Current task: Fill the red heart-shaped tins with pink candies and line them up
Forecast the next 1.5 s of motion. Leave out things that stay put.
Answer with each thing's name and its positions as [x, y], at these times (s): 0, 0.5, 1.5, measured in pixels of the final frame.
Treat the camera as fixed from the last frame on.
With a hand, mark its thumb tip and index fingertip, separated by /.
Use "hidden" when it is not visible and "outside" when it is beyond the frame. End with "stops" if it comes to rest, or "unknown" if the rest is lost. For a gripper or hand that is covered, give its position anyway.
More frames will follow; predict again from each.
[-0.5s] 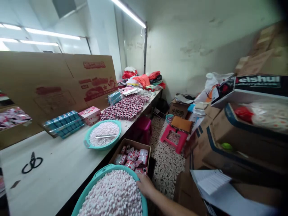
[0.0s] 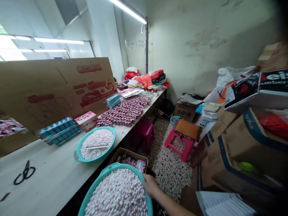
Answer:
teal basket heaped with pink candies: hidden [157, 137] [164, 106]

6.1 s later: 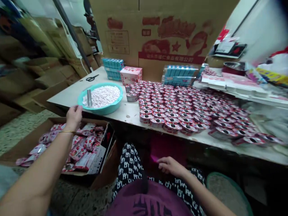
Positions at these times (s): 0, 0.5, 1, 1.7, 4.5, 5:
teal basket of pink candies: [101, 98] [101, 97] [99, 121] [155, 168] [173, 156] [173, 156]
narrow metal scoop: [90, 98] [90, 98] [86, 122] [144, 168] [165, 154] [165, 154]
left hand: [83, 107]/[81, 106] [85, 91]/[84, 92] [80, 109]/[80, 108] [135, 147]/[134, 145] [98, 115]/[94, 113] [101, 133]/[104, 127]
right hand: [160, 165]/[156, 164] [118, 97]/[121, 96] [122, 117]/[123, 112] [184, 180]/[181, 168] unknown

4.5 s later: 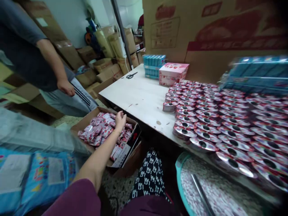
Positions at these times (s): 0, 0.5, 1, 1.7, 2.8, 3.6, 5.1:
narrow metal scoop: [202, 194] [202, 193] outside [240, 204] outside [246, 203] [238, 215]
red and pink candy tin: hidden [119, 125] [142, 139] [202, 175] [208, 178] [202, 169] [167, 108]
left hand: [127, 114]/[125, 110] [127, 130]/[131, 125] unknown

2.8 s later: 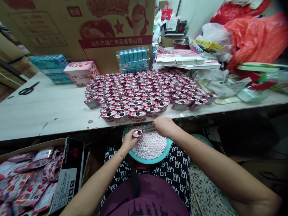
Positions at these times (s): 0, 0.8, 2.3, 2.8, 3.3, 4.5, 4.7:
narrow metal scoop: [148, 128] [151, 130] [152, 139] [150, 138] [149, 136] [149, 131] [149, 130]
red and pink candy tin: [137, 134] [132, 131] [88, 106] [91, 107] stops
red and pink candy tin: hidden hidden hidden [52, 162] [53, 165] [145, 135] [144, 134]
left hand: [139, 137]/[139, 131] [134, 136]/[132, 130] [88, 111]/[80, 104] [58, 172]/[53, 162] [60, 162]/[63, 155] [144, 138]/[145, 131] [144, 137]/[145, 130]
right hand: [159, 126]/[157, 127] [159, 133]/[156, 132] [161, 140]/[159, 141] [156, 140]/[154, 139] [156, 138]/[153, 137] [155, 129]/[155, 129] [156, 129]/[156, 129]

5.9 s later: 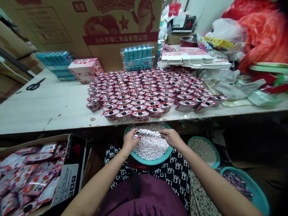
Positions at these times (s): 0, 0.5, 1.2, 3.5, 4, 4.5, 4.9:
narrow metal scoop: [151, 133] [146, 130] [157, 133] hidden [151, 133] [155, 133] [152, 136]
red and pink candy tin: [137, 134] [139, 134] [137, 135] [94, 109] stops
red and pink candy tin: hidden hidden hidden [79, 151] [134, 135] [136, 137] [140, 138]
left hand: [139, 138]/[139, 131] [139, 138]/[141, 131] [138, 139]/[137, 132] [72, 154]/[78, 149] [132, 140]/[133, 133] [137, 135]/[135, 133] [136, 136]/[137, 136]
right hand: [161, 135]/[157, 134] [155, 132]/[153, 133] [167, 135]/[162, 135] [151, 139]/[150, 140] [160, 136]/[155, 135] [164, 135]/[159, 134] [162, 136]/[159, 138]

